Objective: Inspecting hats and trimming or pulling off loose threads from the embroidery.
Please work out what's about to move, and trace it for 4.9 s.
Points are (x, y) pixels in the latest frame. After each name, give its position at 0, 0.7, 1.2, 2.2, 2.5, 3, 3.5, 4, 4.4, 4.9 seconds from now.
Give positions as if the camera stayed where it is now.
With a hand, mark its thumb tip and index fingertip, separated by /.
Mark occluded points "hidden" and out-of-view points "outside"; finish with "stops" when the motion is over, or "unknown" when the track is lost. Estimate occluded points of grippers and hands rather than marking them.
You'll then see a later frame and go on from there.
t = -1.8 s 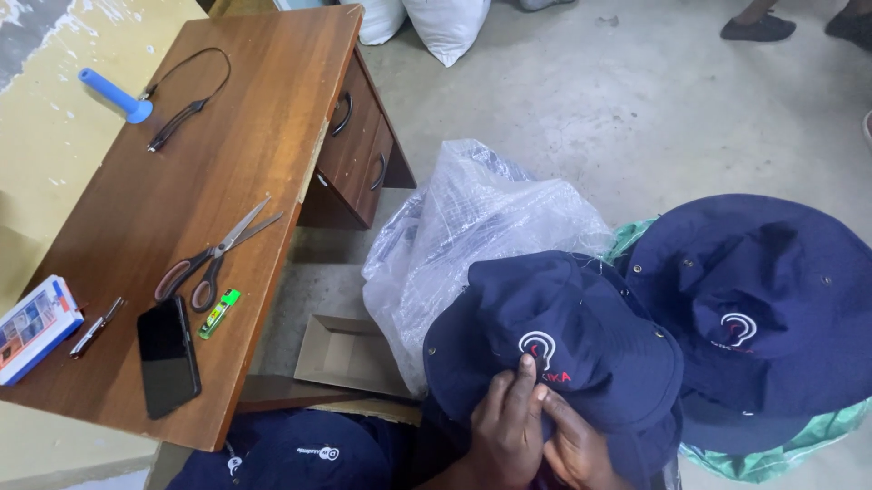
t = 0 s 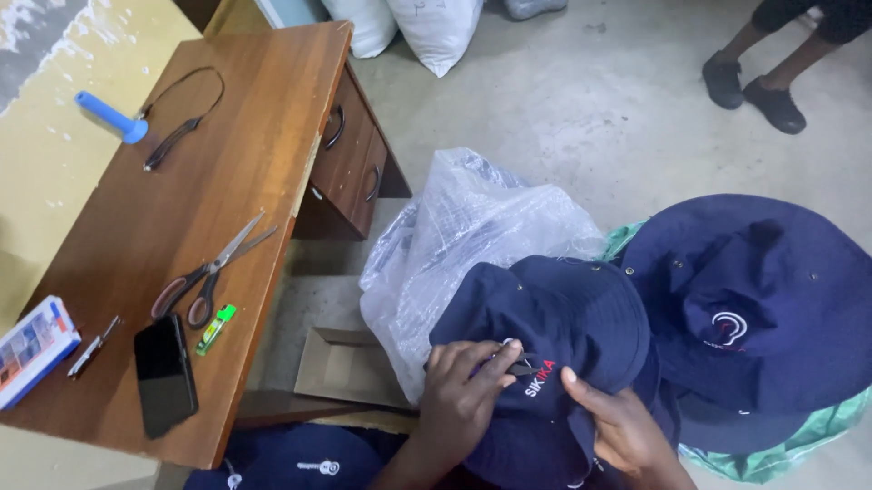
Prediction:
small purple thread snips: (510, 363) (505, 363) (506, 365) (513, 367) (504, 347) (517, 382) (516, 371) (521, 375) (519, 371) (522, 380)
left hand: (514, 369)/(521, 342) (505, 372)/(527, 352) (508, 374)/(528, 355) (507, 367)/(533, 359) (502, 350)/(509, 326) (540, 399)/(549, 367) (529, 385)/(545, 363) (532, 385)/(548, 362) (534, 384)/(544, 361) (535, 383)/(548, 370)
right hand: (564, 373)/(537, 351) (564, 370)/(552, 336) (560, 373)/(550, 342) (558, 375)/(544, 350) (558, 438)/(577, 417) (559, 389)/(550, 363) (570, 388)/(560, 349) (568, 389)/(561, 357) (566, 391)/(561, 349) (562, 393)/(555, 365)

